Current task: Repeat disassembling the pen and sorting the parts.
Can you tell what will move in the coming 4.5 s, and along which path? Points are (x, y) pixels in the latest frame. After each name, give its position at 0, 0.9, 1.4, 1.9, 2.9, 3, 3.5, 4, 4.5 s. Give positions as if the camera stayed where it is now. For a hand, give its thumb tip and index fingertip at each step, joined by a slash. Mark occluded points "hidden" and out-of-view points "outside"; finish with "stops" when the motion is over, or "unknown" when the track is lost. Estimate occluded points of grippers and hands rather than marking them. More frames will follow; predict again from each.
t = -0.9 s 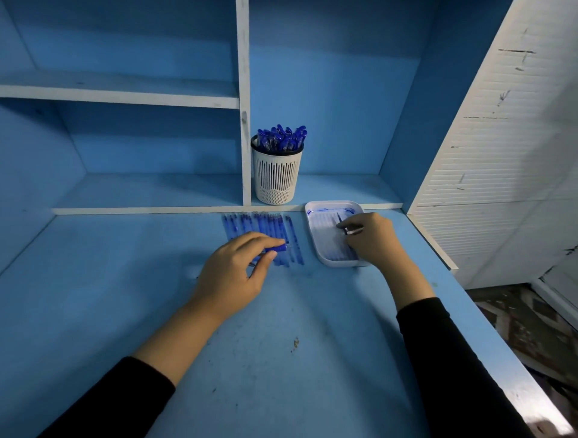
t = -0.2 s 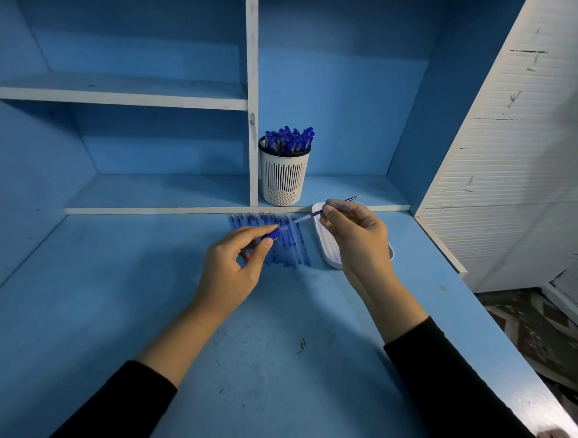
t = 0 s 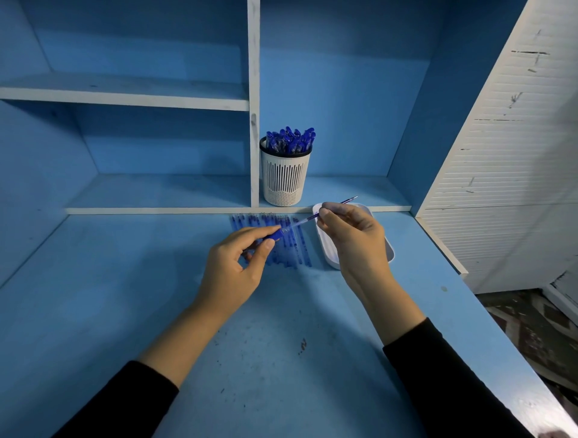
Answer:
clear pen barrel with blue grip: (266, 239) (264, 239) (261, 243) (237, 256) (213, 256) (213, 256) (219, 261) stops
thin blue ink refill: (320, 214) (327, 204) (293, 225) (262, 245) hidden hidden hidden hidden hidden
small metal pen tip: hidden hidden hidden (255, 265) (262, 242) (261, 241) (253, 250) stops
left hand: (269, 239)/(277, 224) (268, 238)/(274, 223) (266, 246)/(272, 229) (243, 256)/(251, 242) (219, 256)/(229, 243) (220, 257)/(230, 244) (225, 262)/(236, 249) stops
right hand: (323, 213)/(324, 208) (323, 209)/(325, 203) (303, 224)/(303, 212) (274, 242)/(267, 232) (263, 248)/(261, 241) (264, 245)/(261, 237) (260, 252)/(255, 247) (254, 258)/(251, 247) (250, 260)/(251, 244)

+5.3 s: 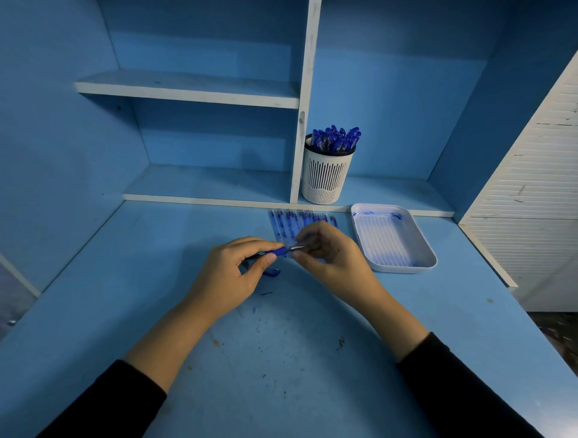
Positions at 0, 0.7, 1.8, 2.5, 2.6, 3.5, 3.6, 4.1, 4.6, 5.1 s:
clear pen barrel with blue grip: (266, 255) (266, 259) (246, 252) (251, 251) (251, 251) (255, 264) (257, 259) (312, 230) (368, 101) (341, 135)
small metal pen tip: (295, 248) (292, 255) (275, 249) (279, 246) (280, 246) (284, 266) (284, 258) hidden hidden hidden
blue pen cap: (271, 272) (271, 272) (295, 246) (299, 246) (300, 246) (293, 267) (293, 259) (342, 208) (401, 68) (346, 116)
left hand: (271, 254)/(281, 244) (272, 256)/(279, 248) (253, 254)/(264, 245) (257, 252)/(268, 243) (258, 252)/(269, 243) (260, 264)/(273, 259) (261, 258)/(274, 252) (257, 234)/(262, 221) (271, 229)/(264, 217) (270, 231)/(264, 217)
right hand: (293, 254)/(296, 244) (291, 257)/(294, 252) (303, 248)/(298, 240) (306, 248)/(299, 240) (308, 247)/(301, 240) (289, 271)/(287, 261) (289, 262)/(287, 253) (342, 212)/(350, 201) (404, 77)/(407, 70) (346, 123)/(345, 116)

